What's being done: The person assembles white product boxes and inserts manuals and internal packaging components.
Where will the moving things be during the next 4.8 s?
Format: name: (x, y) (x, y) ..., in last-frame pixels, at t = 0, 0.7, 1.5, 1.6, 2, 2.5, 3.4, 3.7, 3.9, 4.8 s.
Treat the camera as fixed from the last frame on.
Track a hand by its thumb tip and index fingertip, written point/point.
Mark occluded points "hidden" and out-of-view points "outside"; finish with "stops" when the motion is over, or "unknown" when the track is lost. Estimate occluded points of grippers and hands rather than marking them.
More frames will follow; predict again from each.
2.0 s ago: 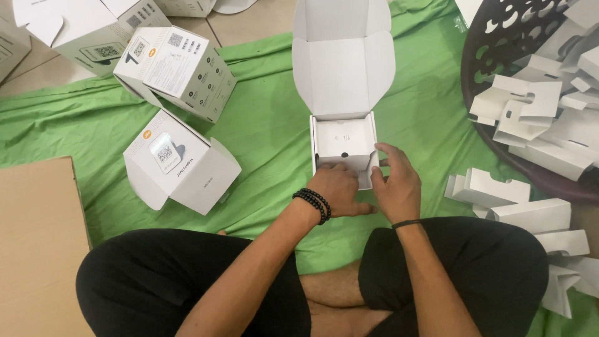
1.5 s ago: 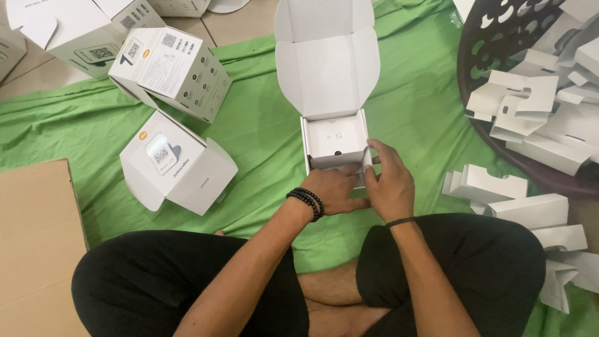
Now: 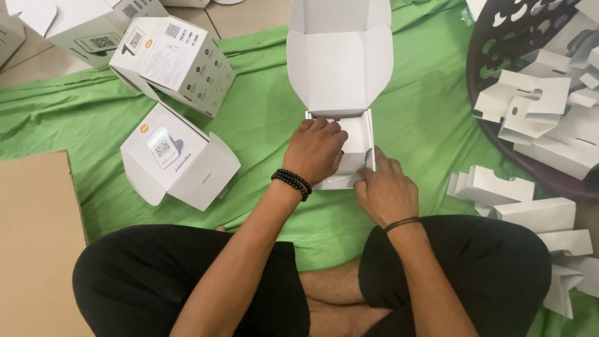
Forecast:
left hand: (335, 149)/(337, 144) (333, 153)/(358, 118) (331, 155)/(349, 124) (331, 144)/(346, 121) (325, 134)/(327, 123) (272, 52)/(296, 61) (296, 90)/(310, 103) (298, 91)/(311, 103) (295, 90)/(312, 101) (300, 96)/(316, 103)
right hand: (363, 182)/(363, 176) (365, 178)/(364, 171) (358, 176)/(359, 168) (358, 177)/(360, 165) (357, 172)/(369, 143) (421, 54)/(380, 61) (412, 104)/(373, 102) (408, 108)/(374, 100) (382, 140)/(391, 124) (361, 151)/(370, 135)

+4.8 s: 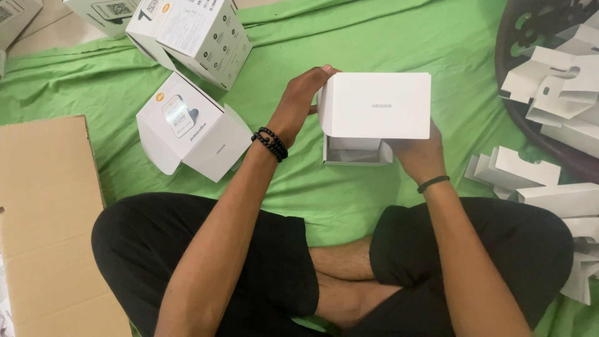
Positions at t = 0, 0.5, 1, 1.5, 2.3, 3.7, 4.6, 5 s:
white product box with hinged lid: (367, 120) (370, 119) (367, 123) (363, 127) outside hidden hidden hidden
left hand: (327, 67)/(341, 76) (328, 70)/(342, 79) (331, 79)/(335, 89) (344, 116)/(322, 94) outside outside outside outside
right hand: (385, 131)/(396, 115) (396, 121)/(404, 114) (426, 132)/(418, 113) (382, 130)/(401, 102) (385, 119)/(380, 133) (421, 56)/(420, 60) (406, 49)/(424, 29) (408, 78)/(500, 20)

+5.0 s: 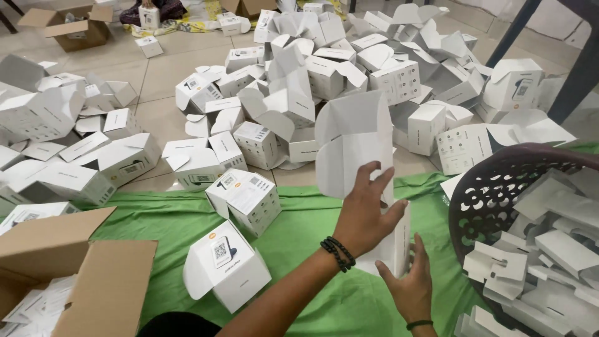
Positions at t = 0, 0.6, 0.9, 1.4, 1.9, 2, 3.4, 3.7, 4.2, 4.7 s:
white product box with hinged lid: (382, 220) (360, 283) (351, 285) (362, 295) stops
left hand: (404, 203)/(390, 169) (337, 300)/(328, 265) (321, 279)/(309, 249) (14, 336)/(15, 320) outside outside outside outside outside outside
right hand: (377, 260)/(423, 234) (371, 308)/(386, 294) (358, 293)/(379, 269) outside outside outside outside outside outside outside

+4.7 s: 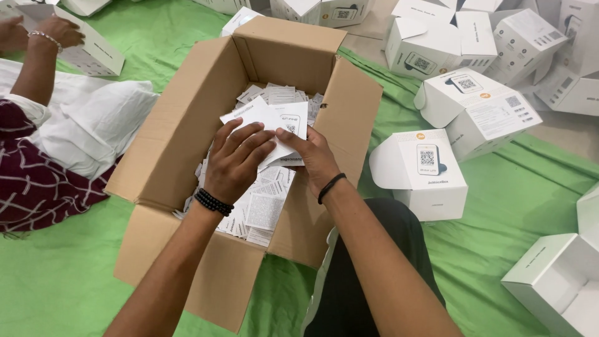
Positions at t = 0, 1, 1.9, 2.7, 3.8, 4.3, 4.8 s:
bunch of white paper manuals: (271, 133) (301, 126) outside outside outside stops
small clear plastic packet: hidden hidden (560, 182) outside outside hidden hidden
left hand: (261, 145)/(273, 141) (260, 169)/(251, 157) (541, 176)/(536, 171) outside/(596, 266) outside outside (589, 257)/outside
right hand: (284, 128)/(282, 129) (312, 131)/(310, 123) outside outside outside outside outside

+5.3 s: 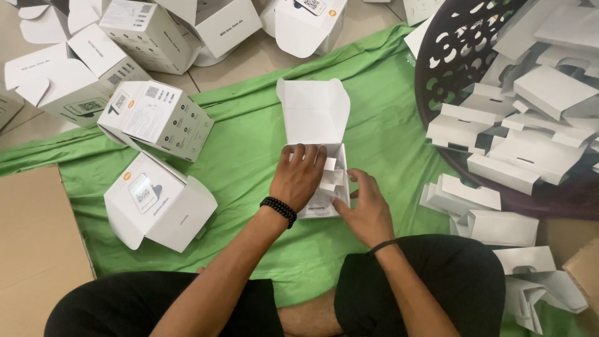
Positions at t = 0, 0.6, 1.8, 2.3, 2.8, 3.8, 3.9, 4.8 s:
white product box with hinged lid: (318, 180) (311, 184) (306, 200) (306, 200) (306, 200) (306, 200) (306, 200) (310, 185)
folded white cardboard insert: (322, 174) (316, 174) (354, 223) (354, 223) hidden hidden hidden hidden
white inner cardboard tray: hidden hidden outside outside (484, 210) (315, 182) (314, 180) (315, 173)
left hand: (314, 167)/(317, 147) (309, 171)/(315, 155) outside outside (441, 261)/(436, 125) (292, 208)/(284, 151) (290, 208)/(285, 154) (334, 192)/(328, 145)
right hand: (335, 196)/(348, 173) (339, 205)/(345, 174) outside outside (529, 265)/(567, 194) (333, 204)/(329, 165) (332, 204)/(327, 166) (334, 199)/(337, 143)

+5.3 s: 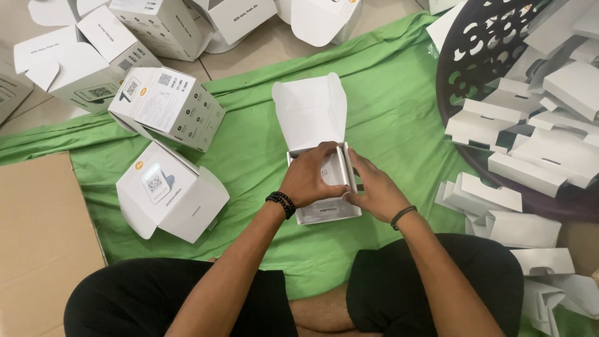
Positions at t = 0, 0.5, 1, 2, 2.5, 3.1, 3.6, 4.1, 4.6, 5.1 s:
white product box with hinged lid: (323, 183) (322, 182) (326, 183) (325, 186) (326, 192) (246, 190) hidden hidden hidden hidden
white product box with hinged lid: (321, 16) (321, 16) (321, 16) (321, 16) (321, 16) (321, 16) (321, 16) (321, 16) outside (329, 36)
left hand: (344, 191)/(336, 145) (319, 184)/(328, 150) (274, 116)/(270, 119) (258, 144)/(284, 150) (301, 192)/(280, 167) (219, 159)/(236, 124) (200, 57)/(190, 46) (276, 116)/(271, 107) (309, 29)/(303, 40) outside
right hand: (345, 198)/(351, 146) (347, 201)/(352, 149) (359, 126)/(358, 114) (380, 154)/(354, 154) (335, 189)/(353, 160) (364, 163)/(348, 171) (361, 159)/(350, 168) (361, 130)/(352, 134) (361, 106)/(356, 106) (367, 106)/(379, 91)

